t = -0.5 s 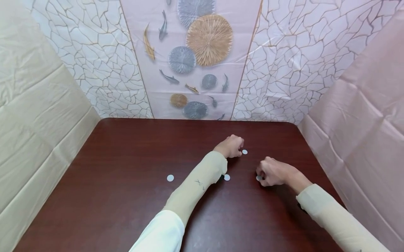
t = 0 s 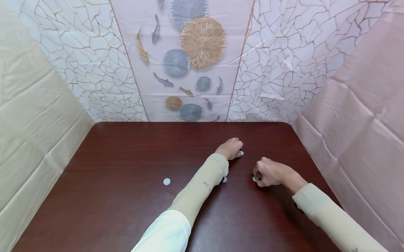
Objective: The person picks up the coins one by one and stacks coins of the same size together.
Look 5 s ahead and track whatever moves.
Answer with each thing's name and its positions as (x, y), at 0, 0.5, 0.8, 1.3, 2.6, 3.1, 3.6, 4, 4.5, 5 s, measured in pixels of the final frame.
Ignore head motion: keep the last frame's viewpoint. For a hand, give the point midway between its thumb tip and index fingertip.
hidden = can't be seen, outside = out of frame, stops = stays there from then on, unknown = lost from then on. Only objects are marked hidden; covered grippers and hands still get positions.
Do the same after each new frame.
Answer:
small silver coin: (241, 153) (242, 153) (241, 154) (242, 154) hidden hidden (244, 165) (246, 169) (250, 174) (252, 177)
left hand: (244, 152) (245, 152) (245, 152) (246, 153) (245, 159) (245, 161) (246, 166) (248, 170) (252, 176) (255, 178)

